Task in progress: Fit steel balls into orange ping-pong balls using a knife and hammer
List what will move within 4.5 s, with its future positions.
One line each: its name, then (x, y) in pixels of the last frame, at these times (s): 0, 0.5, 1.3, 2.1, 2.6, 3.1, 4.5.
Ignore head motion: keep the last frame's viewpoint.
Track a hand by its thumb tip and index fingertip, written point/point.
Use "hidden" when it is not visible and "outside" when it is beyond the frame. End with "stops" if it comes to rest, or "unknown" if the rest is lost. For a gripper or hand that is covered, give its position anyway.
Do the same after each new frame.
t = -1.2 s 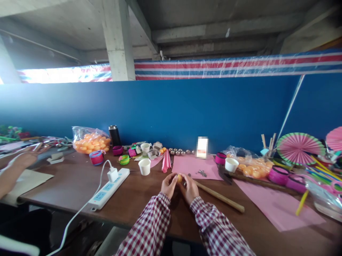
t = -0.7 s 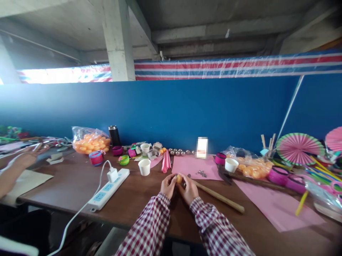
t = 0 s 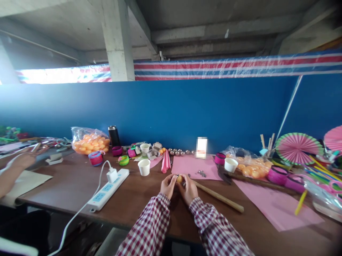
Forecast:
left hand: (176, 176)/(177, 175) (179, 179)/(179, 176) (180, 179)/(181, 176) (184, 183)/(184, 176) (180, 184)/(179, 174) (179, 181)/(179, 174) (177, 178)/(178, 174)
right hand: (180, 182)/(180, 176) (180, 182)/(179, 174) (182, 178)/(182, 179) (185, 176)/(181, 174) (180, 179)/(181, 175) (183, 177)/(180, 174) (181, 180)/(180, 175)

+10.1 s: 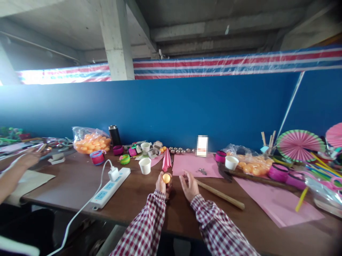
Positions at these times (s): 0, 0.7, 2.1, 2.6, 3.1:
orange ping-pong ball shell: (171, 177) (172, 173) (179, 175) stops

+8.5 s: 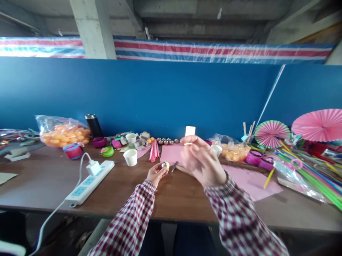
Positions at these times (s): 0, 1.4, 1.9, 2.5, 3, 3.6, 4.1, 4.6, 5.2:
right hand: (196, 149)/(184, 147) (184, 159)/(184, 161) unknown

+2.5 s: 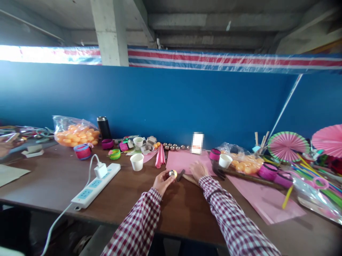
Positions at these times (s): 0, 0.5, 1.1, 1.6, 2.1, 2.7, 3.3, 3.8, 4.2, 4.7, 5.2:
right hand: (189, 168)/(189, 168) (188, 165)/(185, 167) (179, 176)/(177, 177) stops

